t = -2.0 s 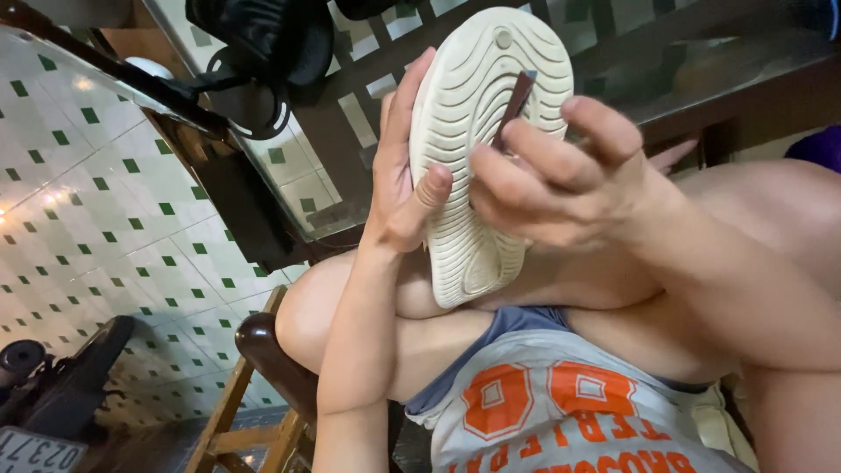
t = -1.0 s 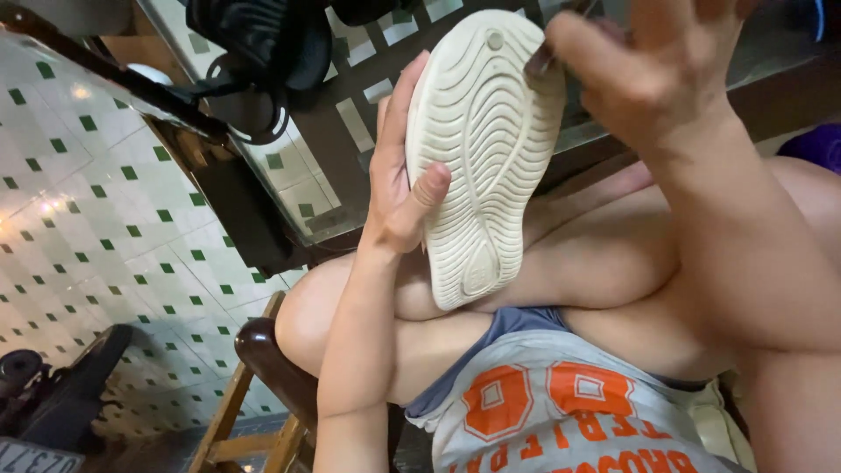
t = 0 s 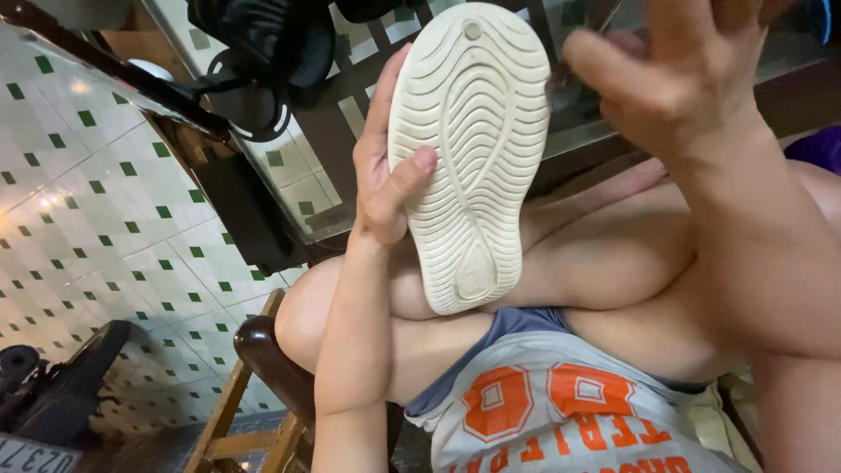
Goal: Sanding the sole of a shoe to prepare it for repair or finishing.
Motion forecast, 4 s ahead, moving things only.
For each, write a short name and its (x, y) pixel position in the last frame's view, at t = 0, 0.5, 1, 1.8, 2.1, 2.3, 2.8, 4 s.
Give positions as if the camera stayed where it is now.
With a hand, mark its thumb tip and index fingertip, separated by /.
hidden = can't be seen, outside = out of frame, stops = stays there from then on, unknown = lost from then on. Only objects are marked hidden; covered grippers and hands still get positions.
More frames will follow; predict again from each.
brown folded sandpaper strip: (557, 71) (541, 94) (540, 98) (556, 73) (550, 60) (529, 107) (539, 104) (550, 113)
left hand: (429, 166)/(409, 56) (415, 155)/(398, 51) (415, 155)/(397, 51) (422, 162)/(406, 53) (431, 172)/(413, 53) (427, 169)/(410, 53) (429, 163)/(403, 49) (410, 151)/(394, 51)
right hand: (602, 25)/(585, 37) (564, 62)/(562, 60) (508, 150)/(497, 157) (504, 118)/(498, 124) (570, 28)/(571, 40) (489, 150)/(479, 152) (514, 82)/(517, 100) (519, 158)/(509, 154)

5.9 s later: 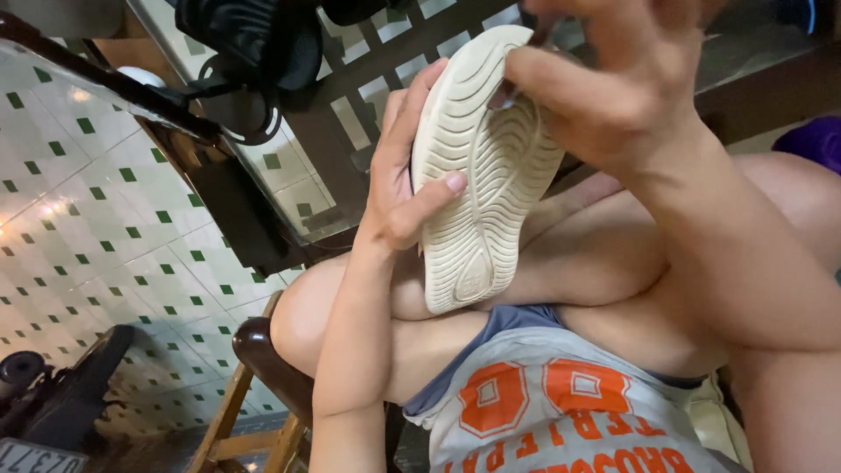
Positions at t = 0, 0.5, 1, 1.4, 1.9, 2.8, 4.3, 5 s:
brown folded sandpaper strip: (528, 53) (537, 37) (544, 23) (540, 46) (537, 92) (535, 69) hidden (618, 40)
left hand: (462, 190)/(443, 71) (460, 189)/(439, 70) (461, 191)/(438, 71) (460, 190)/(437, 67) (460, 188)/(437, 67) (455, 185)/(432, 64) (456, 187)/(433, 62) (444, 185)/(426, 65)

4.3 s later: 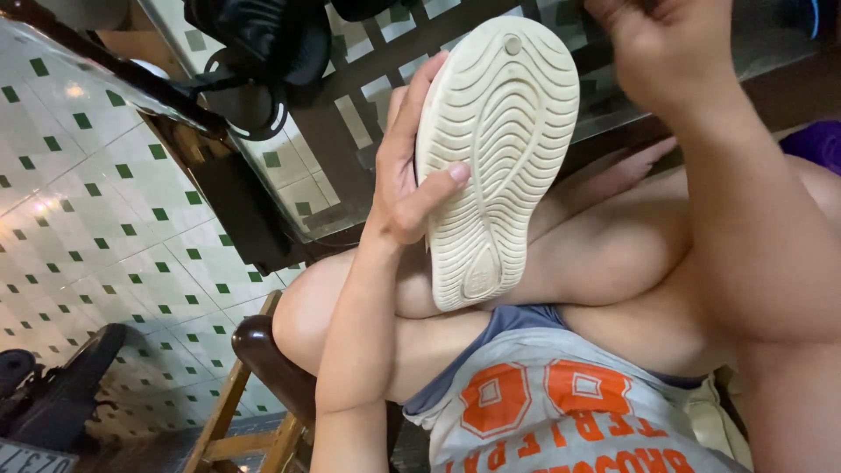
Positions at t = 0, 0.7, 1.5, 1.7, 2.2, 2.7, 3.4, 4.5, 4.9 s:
cream clog with wavy tread: (490, 163) (484, 172) (477, 173) (470, 177) (471, 167) (474, 164) (499, 167) (509, 162) (504, 160)
brown folded sandpaper strip: hidden (619, 48) (589, 87) (570, 94) (523, 111) (589, 0) (559, 64) (572, 46) (563, 42)
left hand: (463, 185)/(443, 65) (451, 183)/(436, 68) (441, 174)/(418, 67) (431, 177)/(414, 67) (427, 161)/(414, 55) (440, 153)/(419, 59) (221, 124)/(145, 96) (268, 164)/(170, 150) (230, 126)/(144, 108)
right hand: outside (622, 2)/(606, 2) (576, 18)/(579, 58) (595, 23)/(602, 56) (528, 109)/(507, 86) (573, 23)/(579, 12) (526, 102)/(523, 68) (550, 71)/(546, 54) (543, 67)/(540, 56)

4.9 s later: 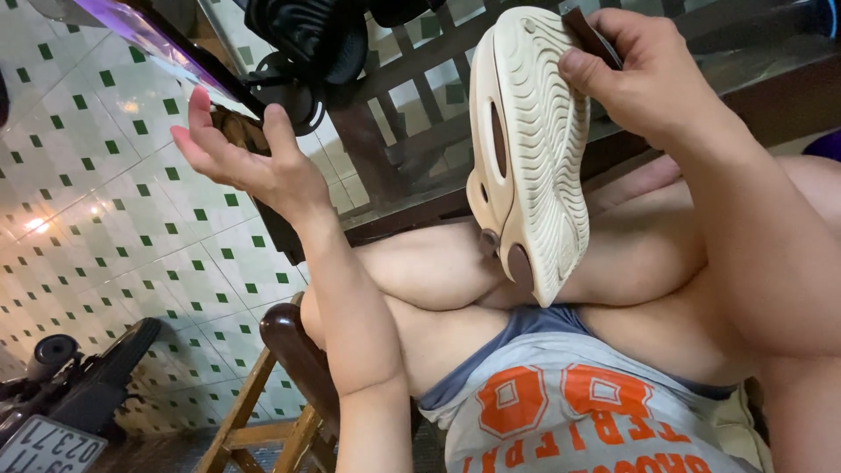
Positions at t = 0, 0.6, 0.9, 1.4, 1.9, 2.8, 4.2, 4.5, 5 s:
cream clog with wavy tread: (530, 155) (534, 156) (535, 151) (509, 146) (508, 153) (509, 151) (502, 285) (494, 264) (491, 193)
brown folded sandpaper strip: (591, 41) (595, 42) (597, 29) (633, 11) (579, 91) (584, 41) (564, 216) (535, 212) (575, 93)
left hand: (275, 115)/(204, 96) (373, 160)/(338, 126) (541, 203)/(475, 104) (495, 172)/(456, 82) (493, 177)/(483, 78) (474, 165)/(473, 75) (487, 267)/(479, 209) (474, 258)/(459, 197) (455, 193)/(447, 119)
right hand: (570, 65)/(569, 54) (574, 60)/(572, 52) (580, 46)/(580, 50) (598, 26)/(618, 31) (579, 80)/(570, 86) (607, 13)/(591, 23) (569, 194)/(567, 203) (530, 205)/(537, 207) (590, 74)/(584, 77)

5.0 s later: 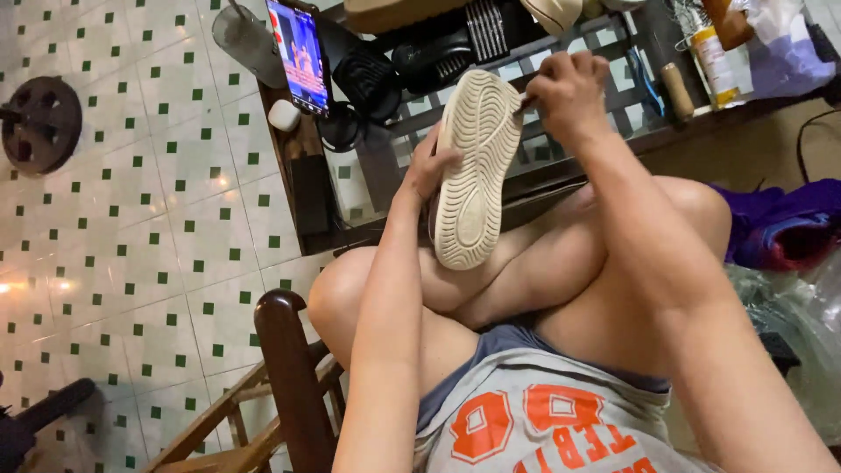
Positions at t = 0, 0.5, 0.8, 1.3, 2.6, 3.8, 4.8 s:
cream clog with wavy tread: (474, 168) (480, 148) (482, 152) (478, 148) (481, 140) (476, 140) (471, 138)
brown folded sandpaper strip: (526, 102) (537, 79) (528, 69) (534, 81) (523, 95) (534, 100) (533, 102)
left hand: (454, 156)/(455, 121) (461, 134)/(469, 101) (461, 138)/(470, 104) (457, 137)/(468, 102) (461, 133)/(474, 97) (453, 129)/(470, 103) (444, 132)/(472, 107)
right hand: (533, 95)/(530, 93) (539, 63)/(535, 69) (523, 71)/(524, 77) (535, 63)/(532, 72) (523, 80)/(525, 87) (533, 85)/(534, 91) (537, 87)/(537, 87)

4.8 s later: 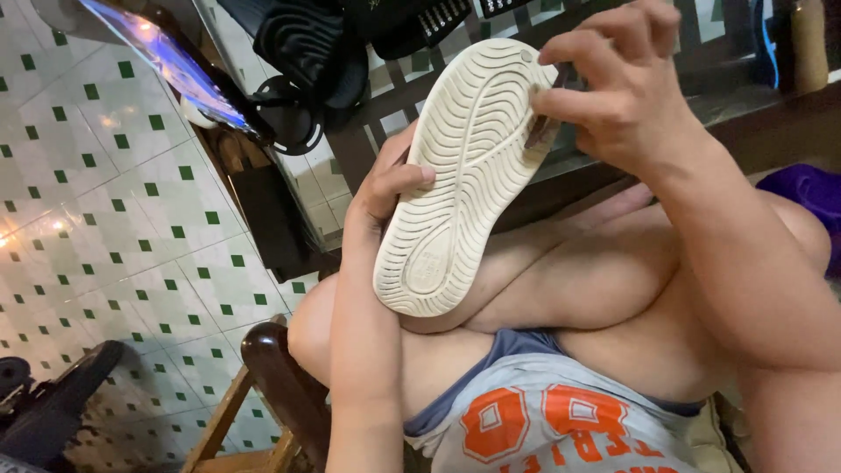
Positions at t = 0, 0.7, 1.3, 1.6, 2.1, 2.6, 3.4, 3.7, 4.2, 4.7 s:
brown folded sandpaper strip: (547, 108) (558, 88) (503, 161) (565, 77) (530, 111) (504, 155) (537, 160) (532, 161) (523, 162) (532, 110)
left hand: (420, 182)/(457, 122) (425, 185)/(460, 124) (429, 178)/(460, 119) (433, 176)/(456, 118) (434, 176)/(457, 115) (432, 174)/(457, 116) (421, 169)/(450, 130) (419, 169)/(451, 127) (415, 172)/(445, 136) (415, 168)/(453, 138)
right hand: (551, 81)/(551, 86) (571, 67)/(567, 68) (508, 141)/(512, 137) (583, 65)/(581, 66) (532, 92)/(543, 93) (498, 130)/(514, 136) (537, 133)/(539, 142) (603, 67)/(590, 63) (518, 136)/(520, 151) (543, 91)/(529, 103)

